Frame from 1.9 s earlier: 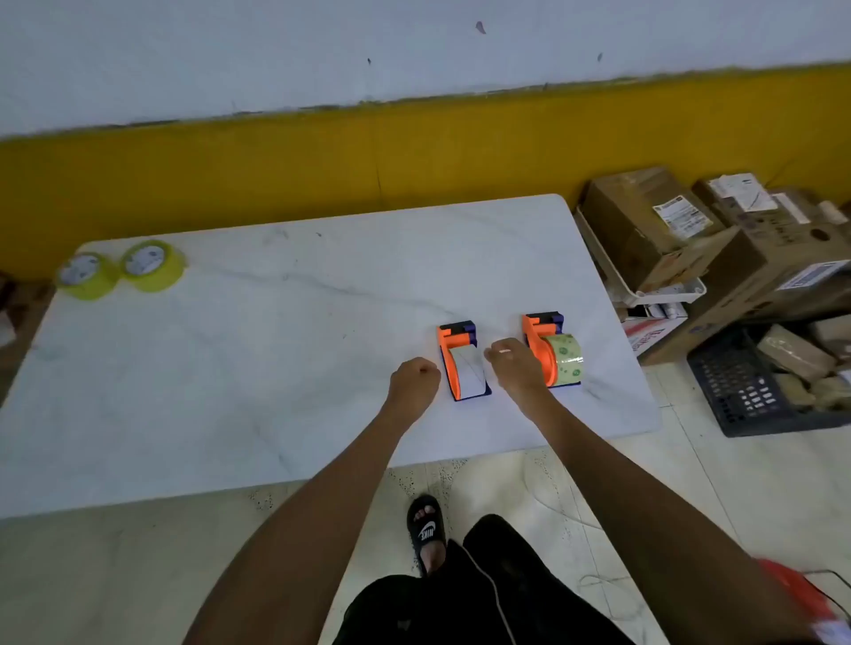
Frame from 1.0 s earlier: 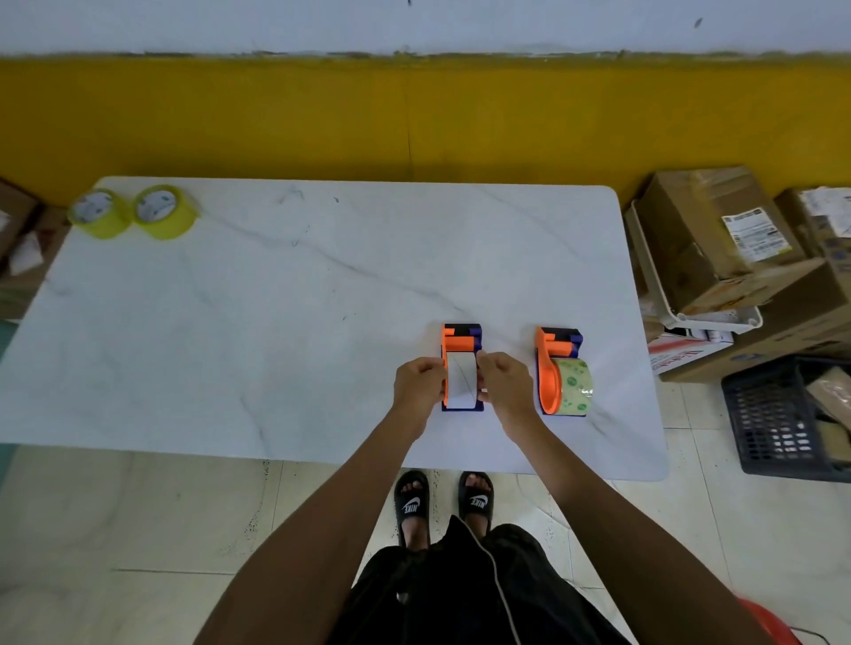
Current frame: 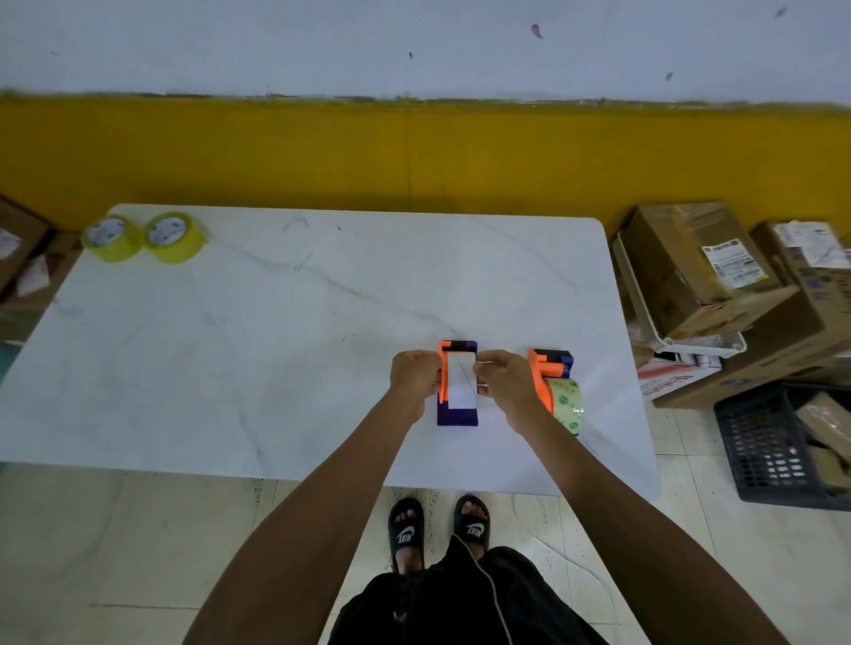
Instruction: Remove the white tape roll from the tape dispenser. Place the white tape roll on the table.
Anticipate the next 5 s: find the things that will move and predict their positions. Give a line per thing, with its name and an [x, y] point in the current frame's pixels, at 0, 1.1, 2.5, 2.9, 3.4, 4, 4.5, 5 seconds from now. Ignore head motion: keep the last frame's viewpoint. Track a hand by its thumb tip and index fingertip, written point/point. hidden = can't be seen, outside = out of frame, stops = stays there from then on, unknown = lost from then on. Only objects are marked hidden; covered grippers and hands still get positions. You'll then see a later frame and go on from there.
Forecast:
white tape roll: [461, 380] [499, 385] [208, 327] [120, 324] [158, 271] [202, 245] [208, 235] [219, 233]
left hand: [438, 366]/[444, 362] [434, 399]/[443, 400] [187, 308]/[190, 322] [93, 305]/[98, 314] [144, 255]/[145, 261] [189, 232]/[194, 234] [201, 225]/[198, 226] [213, 227]/[208, 237]
right hand: [479, 369]/[473, 362] [519, 374]/[517, 365] [207, 298]/[207, 298] [109, 299]/[111, 298] [157, 248]/[155, 247] [200, 229]/[208, 230] [228, 220]/[232, 224] [284, 241]/[278, 243]

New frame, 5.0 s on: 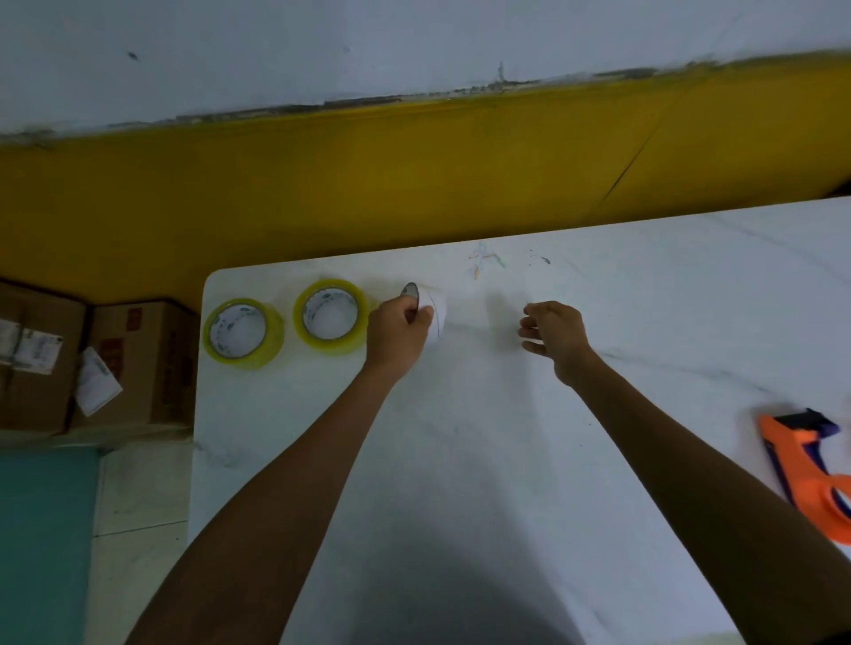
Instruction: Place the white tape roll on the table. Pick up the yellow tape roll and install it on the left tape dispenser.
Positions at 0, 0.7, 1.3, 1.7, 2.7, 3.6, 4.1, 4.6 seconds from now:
yellow tape roll: [332, 315] [332, 315] [331, 312] [325, 313] [483, 399] [738, 580] outside outside
left hand: [427, 307]/[425, 324] [452, 322]/[442, 319] [363, 341]/[349, 322] [343, 350]/[339, 323] [514, 423]/[511, 424] [819, 644]/outside outside outside
right hand: [530, 308]/[524, 313] [536, 307]/[525, 315] [503, 293]/[493, 303] [504, 304]/[493, 312] [571, 416]/[549, 408] outside/[823, 644] outside outside

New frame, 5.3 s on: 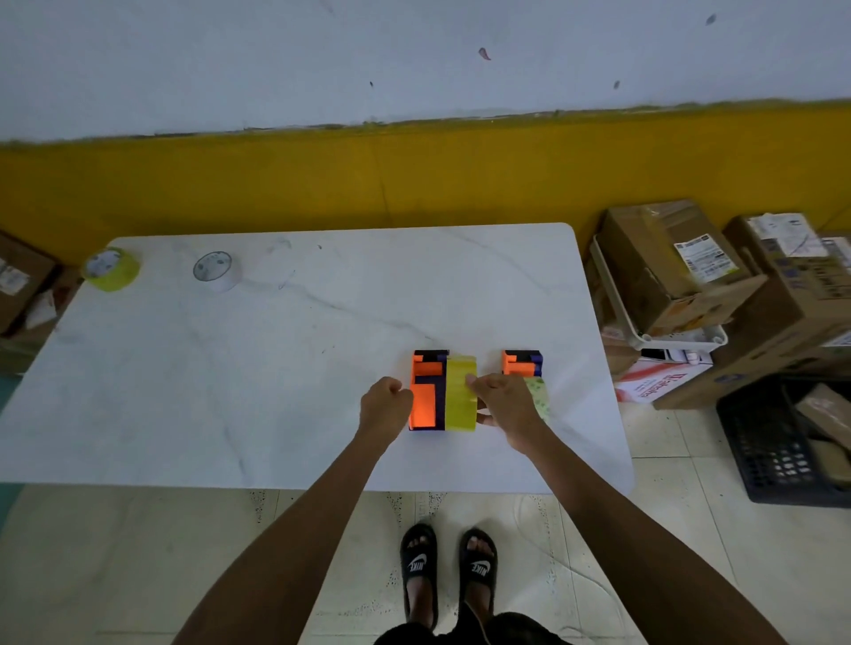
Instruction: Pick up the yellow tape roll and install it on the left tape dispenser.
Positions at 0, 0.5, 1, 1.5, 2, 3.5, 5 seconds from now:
yellow tape roll: [460, 394] [453, 393] [441, 391] [420, 398] [422, 398] [415, 402] [400, 397]
left hand: [404, 394]/[408, 384] [408, 385]/[414, 386] [409, 383]/[414, 384] [408, 390]/[414, 392] [408, 382]/[408, 390] [433, 418]/[403, 405] [413, 385]/[390, 398]
right hand: [466, 377]/[466, 393] [463, 377]/[461, 390] [449, 373]/[449, 387] [425, 380]/[432, 400] [419, 356]/[424, 364] [464, 347]/[459, 343] [439, 374]/[430, 377]

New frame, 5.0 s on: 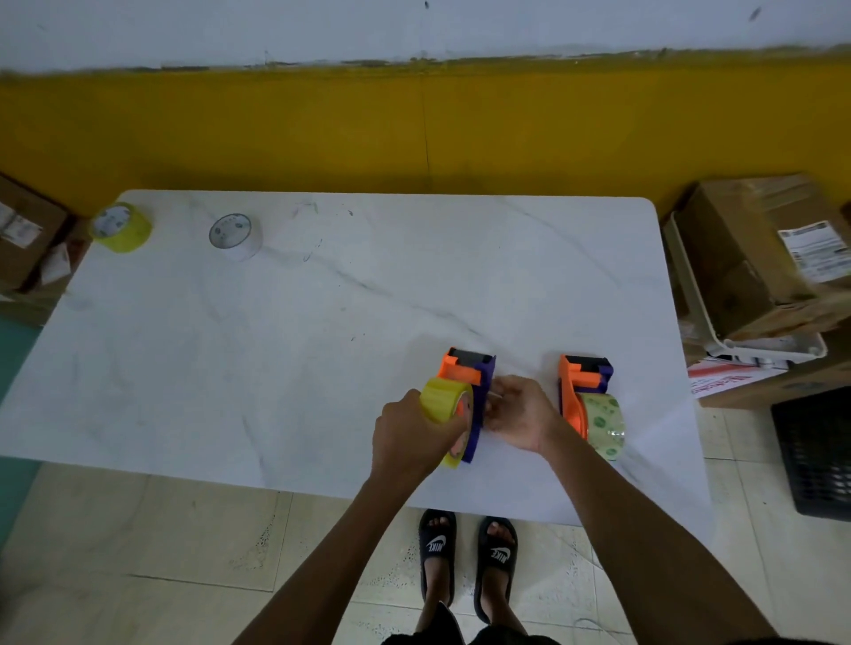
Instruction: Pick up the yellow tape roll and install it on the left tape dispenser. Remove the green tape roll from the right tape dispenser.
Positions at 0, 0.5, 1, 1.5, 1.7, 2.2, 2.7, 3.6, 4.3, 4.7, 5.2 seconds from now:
green patterned tape roll: [602, 426] [602, 426] [602, 426] [602, 426] [602, 426] [602, 426] [602, 426] [605, 430] [610, 409] stops
left hand: [464, 405]/[433, 415] [485, 402]/[455, 419] [486, 405]/[448, 419] [454, 365]/[422, 376] [429, 323]/[403, 323] [454, 299]/[425, 288] [568, 353]/[561, 370] [583, 416]/[592, 417] [604, 390]/[606, 392] [602, 391]/[604, 395] [598, 393]/[598, 394]
right hand: [490, 383]/[480, 388] [501, 358]/[485, 427] [507, 362]/[501, 406] [513, 322]/[507, 350] [504, 304]/[506, 329] [536, 284]/[533, 302] [633, 385]/[630, 379] [629, 416]/[615, 423] [619, 397]/[615, 395] [623, 396]/[619, 394] [623, 398]/[621, 399]

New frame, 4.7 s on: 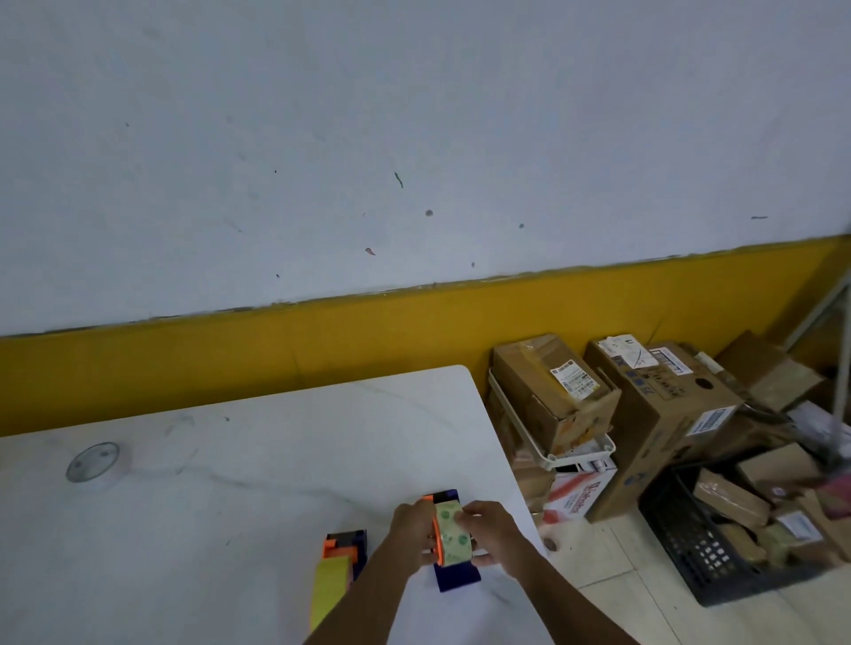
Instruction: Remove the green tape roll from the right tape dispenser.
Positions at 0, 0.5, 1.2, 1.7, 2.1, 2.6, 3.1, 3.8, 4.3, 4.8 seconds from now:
green patterned tape roll: [453, 532] [452, 534] [500, 531] [490, 548] [446, 529] [293, 526] [2, 614] outside outside outside
orange and blue tape dispenser: [449, 537] [448, 541] [447, 547] [447, 546] [423, 555] stops
left hand: [437, 518]/[444, 522] [436, 521]/[441, 523] [435, 549]/[443, 551] [420, 550]/[430, 558] [432, 520]/[440, 524] [277, 523]/[286, 518] outside outside outside outside
right hand: [457, 518]/[457, 518] [457, 519]/[457, 521] [506, 523]/[508, 525] [495, 539]/[498, 544] [451, 520]/[452, 519] [294, 514]/[293, 520] outside outside outside [9, 469]/[11, 473]

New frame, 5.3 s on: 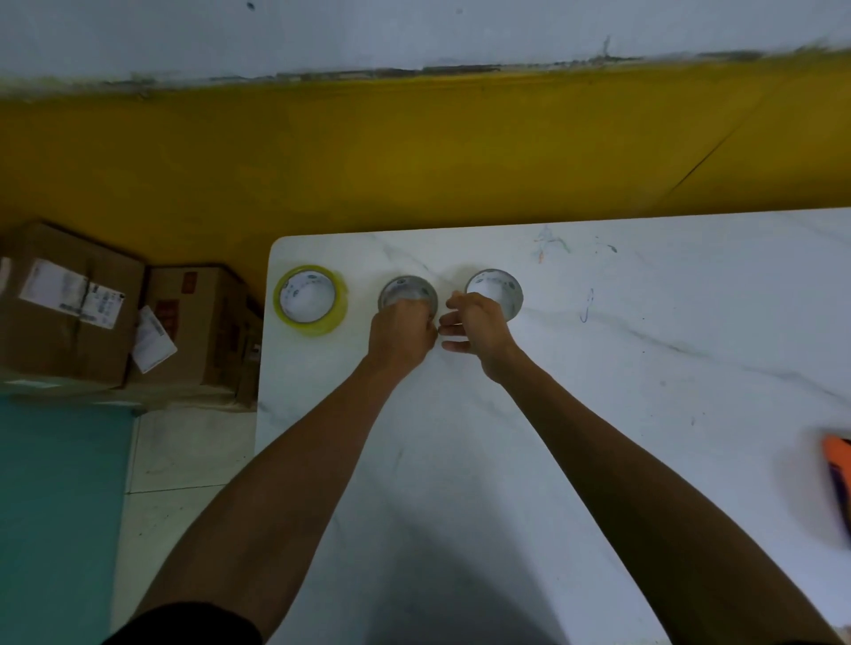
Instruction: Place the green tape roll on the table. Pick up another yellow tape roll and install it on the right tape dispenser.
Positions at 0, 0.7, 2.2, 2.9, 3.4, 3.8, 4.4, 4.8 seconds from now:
yellow tape roll: [310, 298] [310, 296] [734, 318] outside outside outside outside outside
left hand: [429, 318]/[425, 319] [328, 336]/[326, 333] [787, 343]/[780, 336] outside outside outside outside outside
right hand: [456, 296]/[444, 306] [454, 304]/[440, 320] [801, 341]/[769, 340] outside outside outside outside outside

